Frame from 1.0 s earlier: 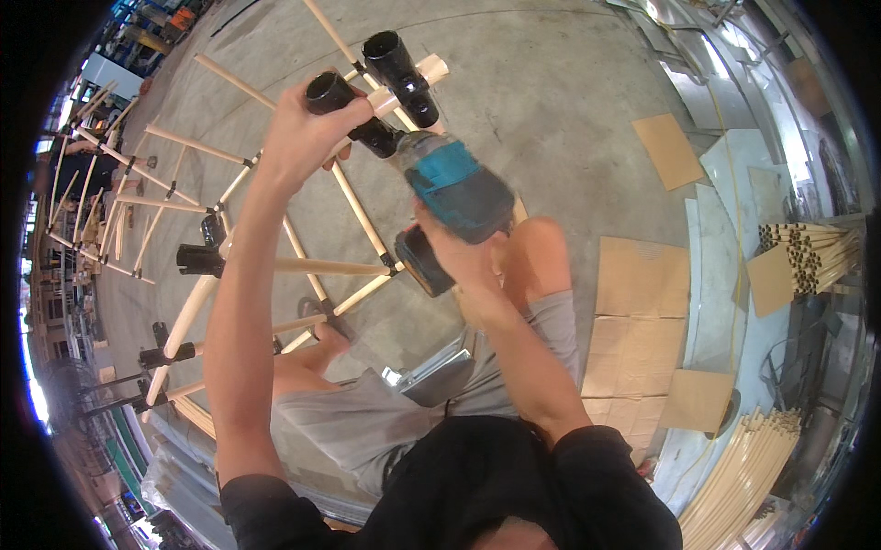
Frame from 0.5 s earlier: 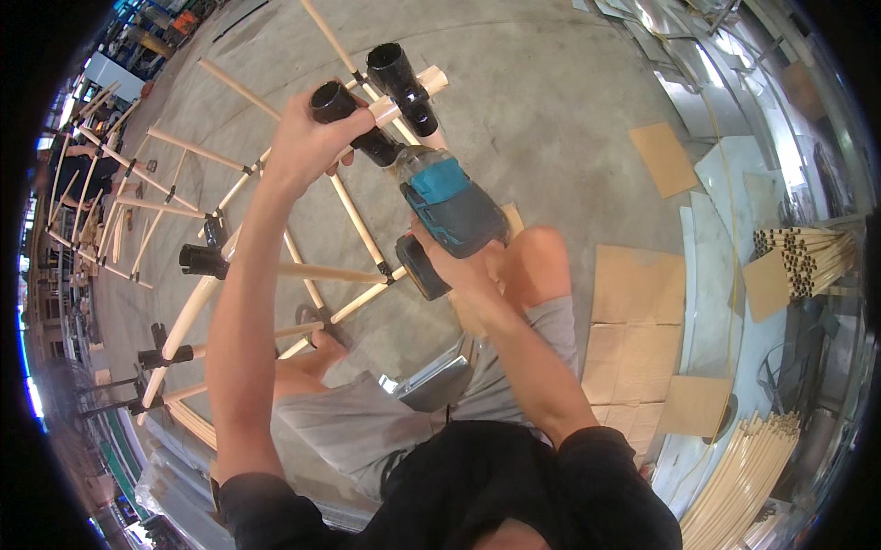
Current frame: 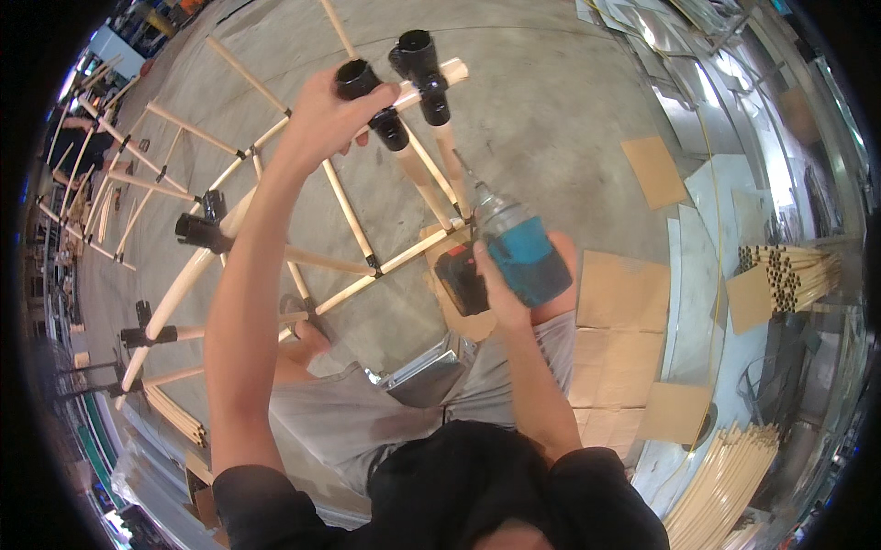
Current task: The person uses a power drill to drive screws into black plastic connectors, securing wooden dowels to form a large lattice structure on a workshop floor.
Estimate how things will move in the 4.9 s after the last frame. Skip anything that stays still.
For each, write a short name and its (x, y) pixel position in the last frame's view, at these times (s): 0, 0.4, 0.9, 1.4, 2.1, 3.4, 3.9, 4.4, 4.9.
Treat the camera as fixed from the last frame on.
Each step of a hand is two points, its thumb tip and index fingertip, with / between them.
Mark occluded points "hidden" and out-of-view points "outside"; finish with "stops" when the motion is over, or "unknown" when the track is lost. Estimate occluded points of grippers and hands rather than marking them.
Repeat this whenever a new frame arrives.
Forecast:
teal and black cordless drill: (512, 252) (518, 218) (477, 194) (467, 193) (472, 245) (476, 237) (484, 228) (492, 210) (490, 209)
left hand: (395, 92)/(378, 99) (396, 94)/(382, 101) (398, 94)/(382, 99) (398, 95)/(378, 102) (393, 94)/(379, 102) (402, 96)/(387, 98) (408, 100)/(392, 97) (419, 95)/(400, 93) (420, 95)/(393, 88)
right hand: (471, 250)/(478, 244) (483, 220)/(484, 217) (449, 209)/(459, 199) (432, 202)/(436, 200) (444, 273)/(453, 239) (444, 255)/(460, 225) (449, 228)/(453, 227) (457, 220)/(469, 217) (461, 219)/(481, 213)

